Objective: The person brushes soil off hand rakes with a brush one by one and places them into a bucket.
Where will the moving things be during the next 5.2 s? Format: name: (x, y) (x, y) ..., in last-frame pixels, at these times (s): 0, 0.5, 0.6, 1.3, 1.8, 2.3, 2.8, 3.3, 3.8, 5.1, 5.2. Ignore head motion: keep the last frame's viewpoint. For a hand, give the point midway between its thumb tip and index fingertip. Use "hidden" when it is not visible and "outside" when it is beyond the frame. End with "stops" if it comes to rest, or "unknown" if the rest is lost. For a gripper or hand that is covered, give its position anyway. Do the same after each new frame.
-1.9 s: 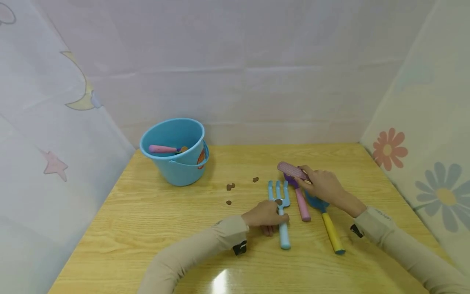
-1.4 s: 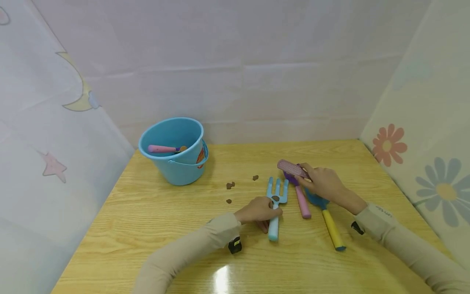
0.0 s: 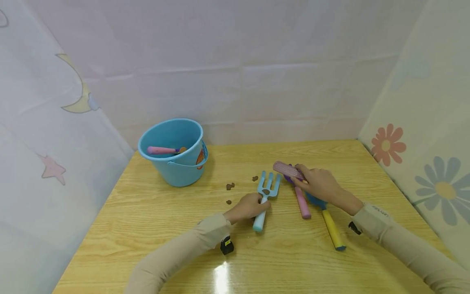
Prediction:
light blue hand rake: (264, 201) (260, 198) (260, 197) (257, 196) (256, 195) (255, 193) (254, 192) (252, 191) (250, 190) (245, 186) (244, 185)
pink brush: (291, 172) (287, 173) (286, 173) (281, 178) (277, 181) (275, 185) (275, 184) (277, 180) (280, 178) (283, 180) (283, 180)
left hand: (270, 208) (266, 205) (266, 204) (264, 203) (263, 203) (261, 202) (260, 201) (259, 200) (257, 199) (251, 194) (250, 192)
right hand: (300, 175) (297, 177) (296, 178) (291, 181) (286, 185) (285, 188) (285, 186) (286, 184) (290, 181) stops

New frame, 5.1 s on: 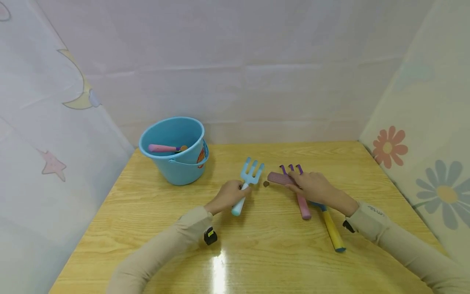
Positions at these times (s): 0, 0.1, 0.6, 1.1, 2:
light blue hand rake: (245, 186) (245, 185) (242, 182) (242, 181) (222, 162)
left hand: (251, 194) (250, 192) (251, 191) (250, 188) (231, 168)

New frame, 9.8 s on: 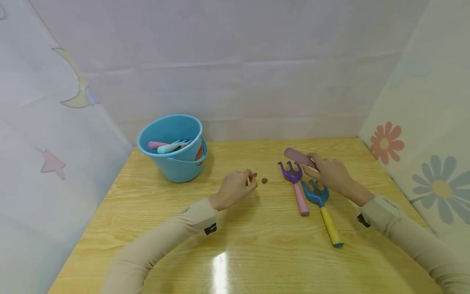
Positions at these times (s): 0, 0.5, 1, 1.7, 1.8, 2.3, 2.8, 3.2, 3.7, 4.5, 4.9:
purple hand rake with pink handle: (297, 187) (297, 187) (297, 187) (297, 187) (297, 187) (297, 188) (297, 188) (296, 187) (294, 189) (285, 184) (282, 184)
left hand: (258, 182) (275, 186) (288, 197) (302, 192) (302, 193) (304, 200) (305, 199) (305, 198) (303, 199) (293, 192) (290, 192)

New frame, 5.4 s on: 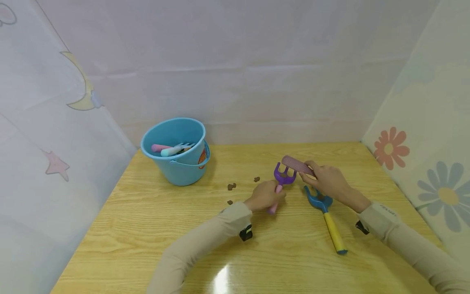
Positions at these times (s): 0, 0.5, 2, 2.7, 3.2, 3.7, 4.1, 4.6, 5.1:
pink brush: (299, 166) (294, 167) (282, 177) (284, 174) (291, 170) (292, 170) (293, 171) stops
purple hand rake with pink handle: (279, 188) (274, 187) (263, 188) (262, 186) (259, 185) (258, 185) (255, 182) (251, 178) (244, 169)
left hand: (287, 195) (281, 195) (269, 195) (269, 191) (267, 192) (265, 191) (262, 188) (258, 184) (251, 176)
right hand: (309, 171) (304, 173) (293, 181) (296, 178) (301, 175) (301, 174) (303, 175) stops

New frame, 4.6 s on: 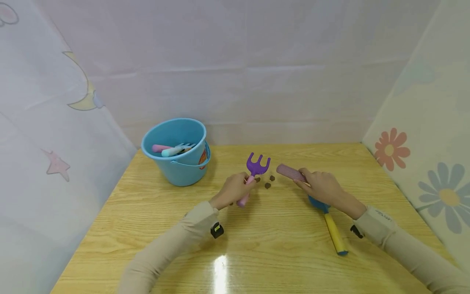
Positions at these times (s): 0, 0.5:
purple hand rake with pink handle: (251, 179) (244, 170)
left hand: (258, 184) (252, 177)

